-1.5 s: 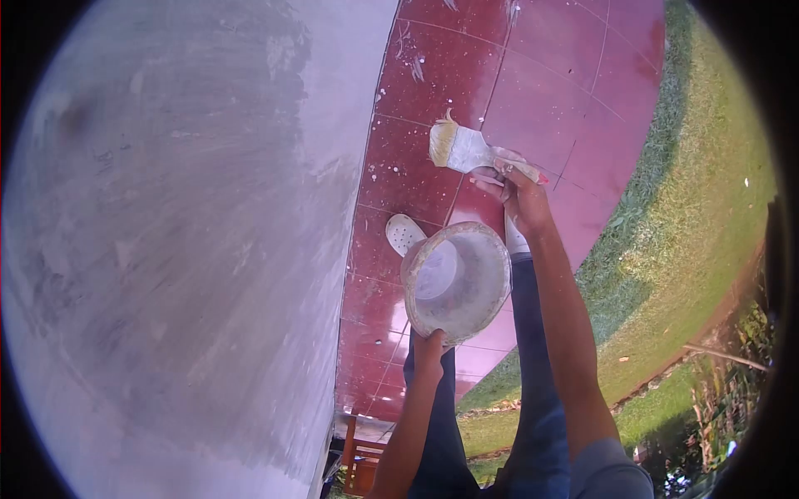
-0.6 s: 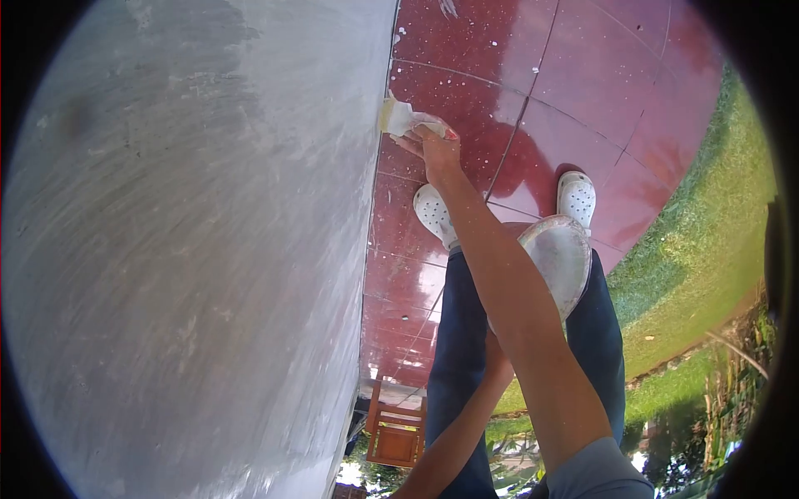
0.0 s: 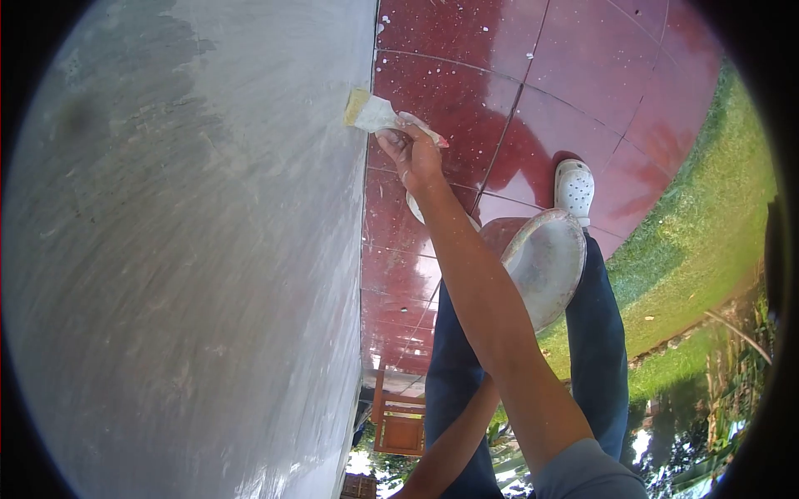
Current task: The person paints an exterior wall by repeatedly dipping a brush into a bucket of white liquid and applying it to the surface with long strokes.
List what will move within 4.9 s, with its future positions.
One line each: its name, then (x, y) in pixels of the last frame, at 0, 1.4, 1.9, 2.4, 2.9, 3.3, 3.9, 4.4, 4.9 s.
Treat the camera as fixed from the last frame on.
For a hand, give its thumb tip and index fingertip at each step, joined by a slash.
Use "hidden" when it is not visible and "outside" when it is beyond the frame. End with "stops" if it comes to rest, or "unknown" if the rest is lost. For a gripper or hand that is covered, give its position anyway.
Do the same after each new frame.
wide paintbrush with yellow bristles: (380, 116) (378, 217) (383, 55) (375, 114) (379, 136) (328, 61) (289, 186) (382, 115) (343, 121)
small paint-crusted bucket: (537, 267) (518, 268) (542, 262) (535, 252) (524, 257) (549, 252) (534, 267) stops
left hand: (520, 327)/(515, 316) (506, 330)/(493, 316) (515, 332)/(504, 318) (512, 327)/(503, 313) (515, 323)/(509, 313) (521, 314)/(513, 302) (522, 317)/(510, 304) (520, 329)/(507, 314) (521, 329)/(510, 313)
right hand: (396, 122)/(393, 115) (387, 199)/(386, 203) (415, 65)/(405, 60) (379, 101)/(383, 106) (395, 124)/(392, 125) (347, 61)/(351, 54) (301, 221)/(294, 207) (377, 124)/(372, 113) (379, 123)/(367, 108)

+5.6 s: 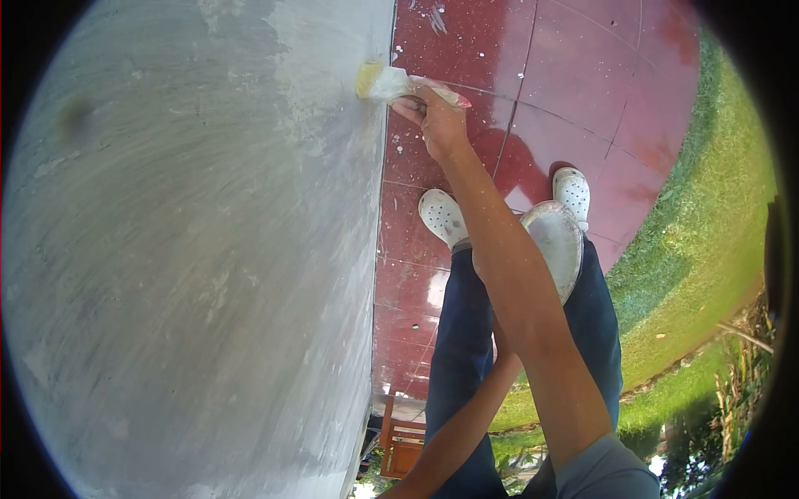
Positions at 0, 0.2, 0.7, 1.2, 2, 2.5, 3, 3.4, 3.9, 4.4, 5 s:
wide paintbrush with yellow bristles: (397, 85) (359, 71) (416, 97) (611, 72) (566, 211) (559, 205) (581, 200) (567, 128) outside outside (335, 4)
small paint-crusted bucket: (547, 249) (546, 252) (537, 254) (547, 244) (563, 239) (559, 236) (552, 227) (531, 213) (514, 206) (509, 209) (531, 205)
left hand: (523, 307)/(513, 297) (525, 305)/(514, 295) (520, 304)/(509, 295) (538, 302)/(530, 287) (556, 293)/(549, 276) (555, 291)/(546, 276) (550, 286)/(538, 270) (537, 273)/(525, 258) (532, 266)/(520, 252) stops
right hand: (410, 86)/(403, 80) (380, 75)/(371, 69) (412, 77)/(405, 73) (676, 106)/(648, 81) (574, 222)/(566, 208) (569, 216)/(562, 202) (589, 199)/(584, 195) (601, 131)/(587, 122) outside outside (360, 3)/outside

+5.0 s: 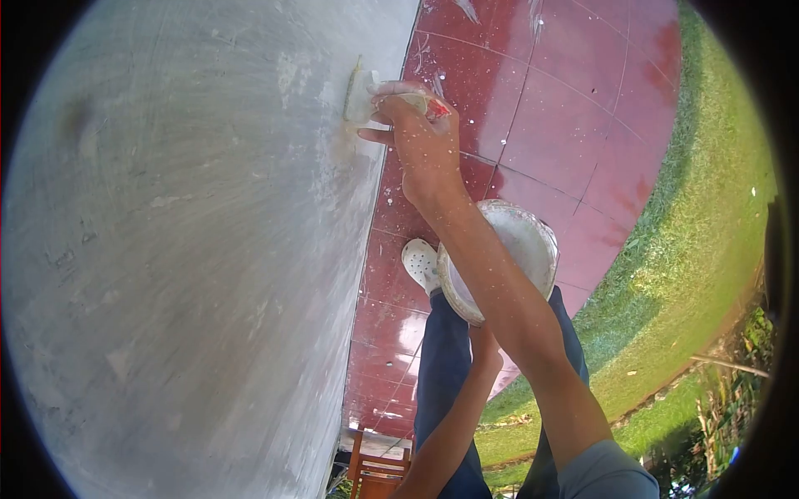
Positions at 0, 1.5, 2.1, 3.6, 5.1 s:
wide paintbrush with yellow bristles: (375, 99) (388, 151) (400, 159) (394, 144) (396, 119)
small paint-crusted bucket: (502, 259) (495, 275) (500, 277) (497, 280) (502, 272)
left hand: (499, 314)/(488, 302) (496, 321)/(493, 314) (499, 323)/(495, 315) (499, 325)/(494, 319) (500, 318)/(488, 308)
right hand: (394, 103)/(386, 90) (403, 162)/(399, 151) (408, 167)/(404, 159) (408, 147)/(405, 141) (414, 122)/(415, 116)

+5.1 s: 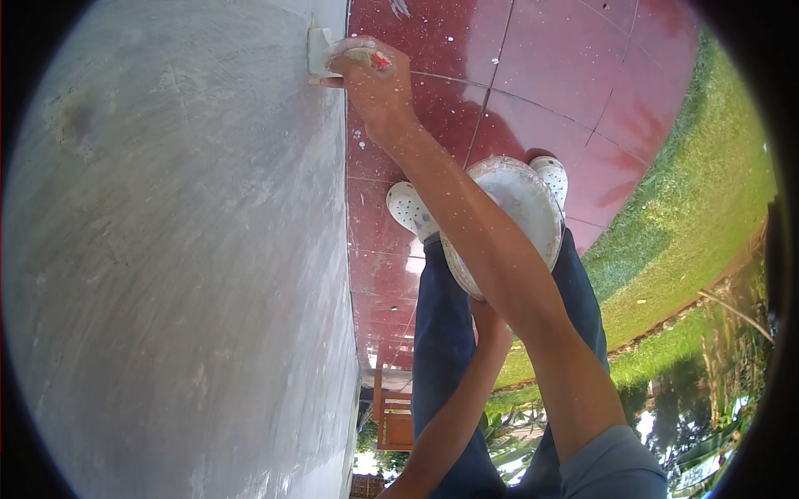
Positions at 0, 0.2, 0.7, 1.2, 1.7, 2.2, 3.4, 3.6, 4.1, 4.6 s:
wide paintbrush with yellow bristles: (332, 54) (386, 42) (339, 54) (408, 71) (382, 34) (362, 171) (354, 106) (353, 94) (364, 30) (357, 160)
small paint-crusted bucket: (506, 226) (493, 230) (505, 224) (489, 233) (485, 231) (473, 239) (481, 238) (481, 239) (484, 239) (495, 238)
left hand: (505, 284)/(490, 268) (505, 283)/(492, 271) (507, 284)/(493, 269) (498, 286)/(490, 276) (489, 289)/(477, 280) (482, 295)/(474, 289) (488, 297)/(477, 287) (490, 299)/(484, 286) (493, 298)/(487, 289) (499, 294)/(492, 281)
right hand: (358, 53)/(360, 43) (408, 53)/(401, 44) (378, 54)/(370, 53) (445, 66)/(430, 64) (405, 47)/(398, 51) (370, 149)/(372, 152) (397, 2)/(397, 29) (360, 92)/(370, 122) (372, 41)/(402, 52) (362, 145)/(381, 142)

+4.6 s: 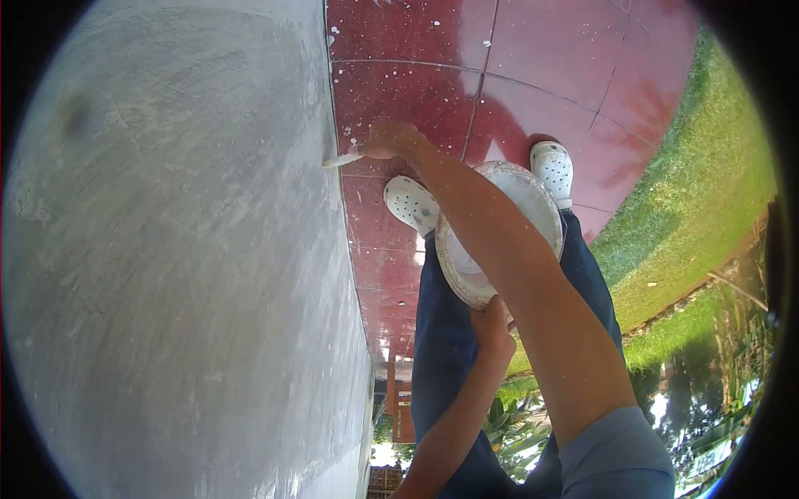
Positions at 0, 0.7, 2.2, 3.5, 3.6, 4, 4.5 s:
wide paintbrush with yellow bristles: (347, 158) (351, 183) hidden hidden hidden hidden hidden
left hand: (503, 294)/(495, 278) (509, 312)/(506, 294) unknown
right hand: (350, 142)/(371, 138) (356, 169)/(369, 175) unknown

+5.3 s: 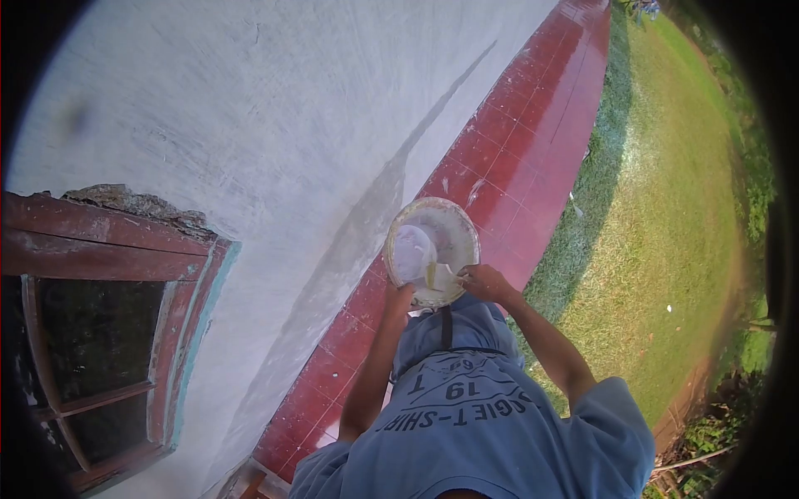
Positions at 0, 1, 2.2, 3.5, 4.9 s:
wide paintbrush with yellow bristles: (447, 277) (457, 176) (419, 154) (414, 184) (428, 183)
small paint-crusted bucket: (431, 252) (431, 234) (423, 295) (421, 303) (422, 293)
left hand: (414, 287)/(406, 267) (439, 264)/(432, 264) (435, 310)/(423, 312) (432, 316)/(421, 317) (432, 306)/(424, 308)
right hand: (462, 277)/(464, 272) (474, 179)/(468, 182) (429, 161)/(424, 163) (419, 187)/(422, 195) (430, 182)/(433, 191)

